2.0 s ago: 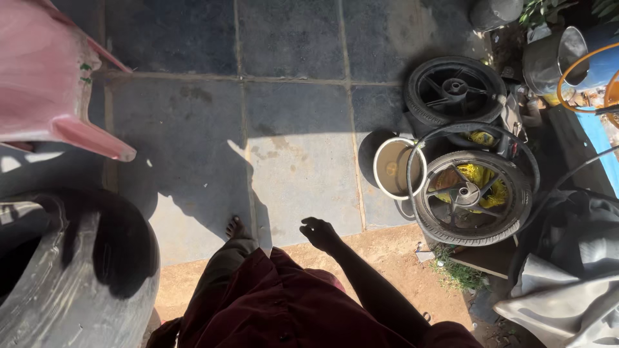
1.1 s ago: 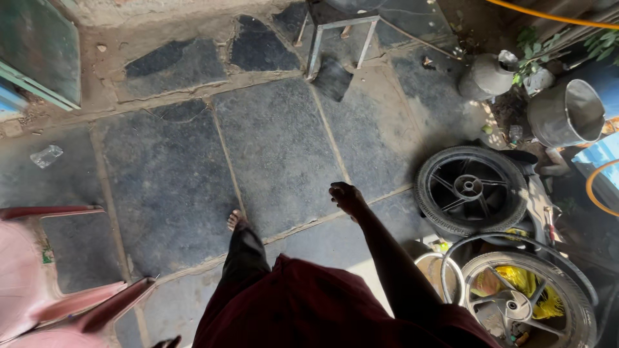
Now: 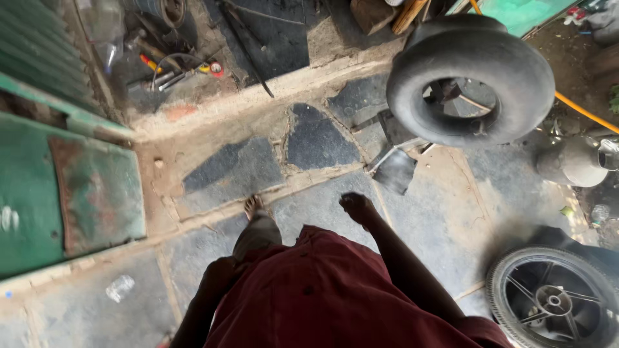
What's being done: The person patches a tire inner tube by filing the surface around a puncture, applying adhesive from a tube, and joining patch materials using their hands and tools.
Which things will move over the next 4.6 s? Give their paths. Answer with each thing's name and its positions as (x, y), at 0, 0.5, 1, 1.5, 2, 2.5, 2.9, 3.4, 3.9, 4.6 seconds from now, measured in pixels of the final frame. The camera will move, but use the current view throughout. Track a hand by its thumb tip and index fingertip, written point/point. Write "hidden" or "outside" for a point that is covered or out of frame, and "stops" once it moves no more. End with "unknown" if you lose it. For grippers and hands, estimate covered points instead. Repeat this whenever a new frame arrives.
deflated gray inner tube with blue stripe: (450, 23) (450, 23) (450, 23) (450, 23) (450, 23) (450, 23) (523, 46) (517, 45) (500, 16) (500, 16)
left hand: (255, 265)/(242, 271) (232, 180)/(219, 182) (222, 137)/(223, 144) (290, 99)/(279, 99) (363, 55)/(365, 36) (320, 82)/(329, 61) (334, 80)/(340, 54) (345, 75)/(353, 49) (349, 72)/(359, 47) (344, 33)/(357, 15)
right hand: (339, 205)/(340, 203) (311, 175)/(317, 171) (298, 145)/(299, 148) (290, 150)/(289, 151) (309, 156)/(308, 159) (397, 109)/(399, 112) (514, 45)/(542, 69) (538, 56)/(550, 69) (360, 72)/(361, 81) (393, 91)/(399, 90)

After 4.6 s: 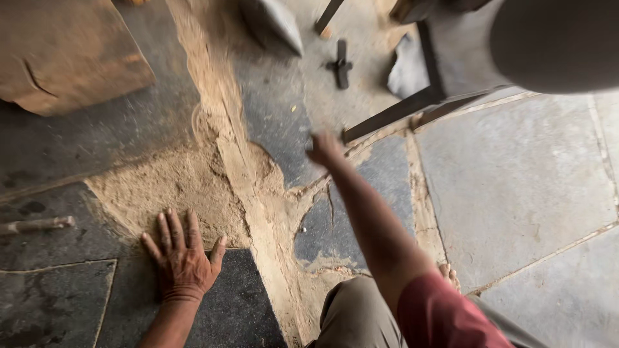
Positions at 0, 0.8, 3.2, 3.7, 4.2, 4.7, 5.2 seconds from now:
deflated gray inner tube with blue stripe: (274, 26) (264, 31) (553, 311) outside outside outside outside
left hand: (222, 241)/(187, 210) (228, 229)/(193, 200) (351, 279)/(336, 270) (312, 287)/(302, 281) outside outside outside
right hand: (309, 147)/(306, 135) (285, 23)/(283, 21) (522, 288)/(524, 282) (560, 312)/(553, 308) outside outside outside

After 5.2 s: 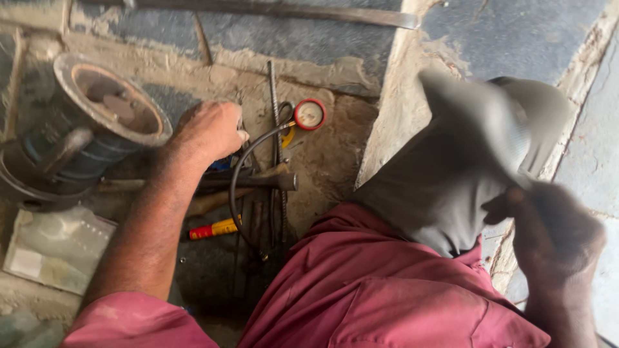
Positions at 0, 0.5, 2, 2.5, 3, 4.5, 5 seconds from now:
deflated gray inner tube with blue stripe: (484, 126) (418, 145) (483, 168) (483, 168) (483, 168) (565, 179) (571, 156)
flat metal file: hidden hidden hidden (413, 188) (517, 228) outside (591, 256)
red and yellow adhesive tube: (215, 229) (215, 229) (215, 229) (223, 224) (231, 220) (267, 121) (267, 121)
left hand: (242, 139)/(232, 131) (178, 157)/(176, 155) (259, 191)/(253, 186) (405, 198)/(389, 190) (215, 244)/(215, 234) (497, 164)/(484, 169) (494, 202)/(459, 204)
right hand: (511, 198)/(505, 192) (531, 219)/(517, 197) (558, 244)/(552, 221) (399, 241)/(388, 184) (569, 227)/(531, 212) outside (567, 232)/(600, 208)

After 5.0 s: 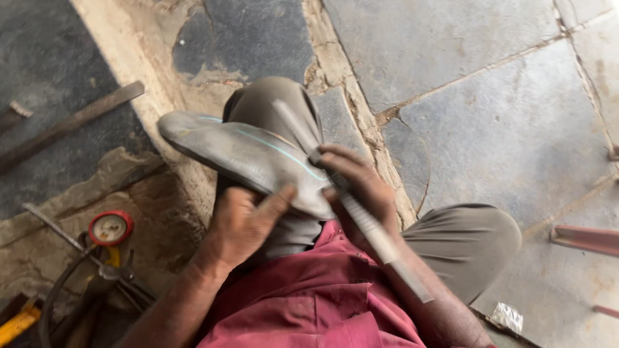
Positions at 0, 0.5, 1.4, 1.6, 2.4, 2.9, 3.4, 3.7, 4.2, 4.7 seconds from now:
deflated gray inner tube with blue stripe: (250, 159) (245, 176) (240, 171) (237, 175) (232, 174) (235, 157) (228, 154) (225, 155) (225, 154) (236, 149)
flat metal file: (348, 198) (298, 217) (420, 165) (349, 177) (311, 190) (314, 181) (312, 181) (313, 179) (313, 181) (331, 145)
left hand: (285, 198)/(276, 212) (236, 180)/(234, 167) (272, 199)/(262, 186) (271, 197)/(260, 179) (249, 180)/(232, 166) (276, 204)/(260, 176) (256, 211)/(251, 201) (252, 212)/(248, 200) (257, 210)/(250, 200) (265, 214)/(258, 204)
right hand: (322, 194)/(323, 160) (323, 229)/(309, 202) (395, 220)/(388, 194) (368, 236)/(371, 195) (329, 241)/(330, 201) (334, 238)/(336, 198) (336, 240)/(337, 200) (337, 239)/(338, 201) (337, 240)/(337, 201) (310, 172)/(316, 148)

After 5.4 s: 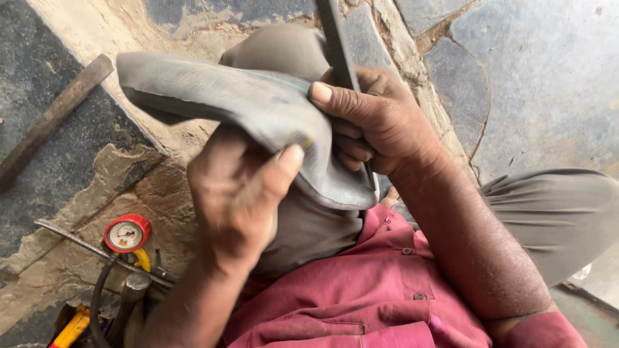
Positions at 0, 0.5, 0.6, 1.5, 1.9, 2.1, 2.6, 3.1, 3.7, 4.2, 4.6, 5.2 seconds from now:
deflated gray inner tube with blue stripe: (256, 111) (231, 116) (229, 115) (233, 112) (229, 116) (226, 118) (230, 116) (229, 113) (232, 117) (231, 118) (231, 119) (230, 112)
flat metal file: (343, 68) (335, 82) (333, 81) (341, 73) (335, 71) (412, 99) (362, 158) (336, 174) (339, 151) (371, 182) (354, 171) (348, 188)
left hand: (288, 153)/(287, 130) (270, 182)/(267, 173) (269, 181)/(266, 171) (281, 174)/(279, 165) (309, 182)/(280, 152) (302, 179)/(268, 147) (298, 172)/(280, 162) (306, 173)/(293, 170) (300, 168)/(285, 162) (301, 164)/(281, 168) (297, 165)/(281, 165) (302, 165)/(288, 167)
right hand: (324, 84)/(332, 102) (300, 102)/(310, 108) (301, 102)/(311, 107) (302, 100)/(316, 103) (307, 102)/(322, 80) (384, 130)/(399, 81) (409, 236)/(406, 186) (393, 242)/(380, 196) (399, 237)/(390, 182) (428, 257)/(412, 206) (414, 251)/(400, 198) (406, 263)/(393, 210)

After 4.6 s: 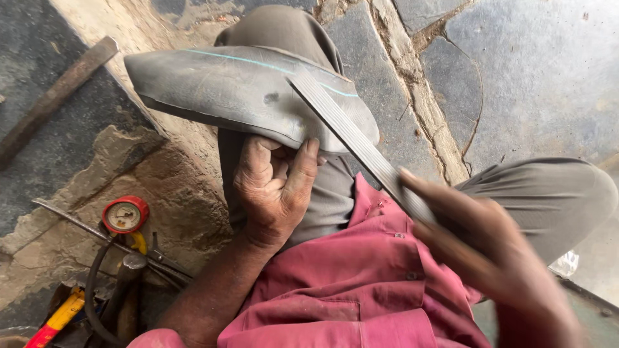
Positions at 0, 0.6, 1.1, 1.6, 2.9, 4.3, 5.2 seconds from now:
flat metal file: (366, 153) (359, 169) (339, 148) (339, 130) (351, 144) (382, 173) (380, 175)
left hand: (313, 143)/(298, 142) (317, 144)/(303, 145) (317, 144)/(303, 144) (310, 145)/(297, 141) (306, 147)/(299, 131) (317, 138)/(300, 137) (322, 136)/(311, 131)
right hand: (421, 229)/(409, 178) (412, 240)/(402, 190) (389, 217)/(380, 171) (391, 206)/(381, 160) (402, 215)/(390, 171) (431, 245)/(416, 192) (426, 248)/(412, 195)

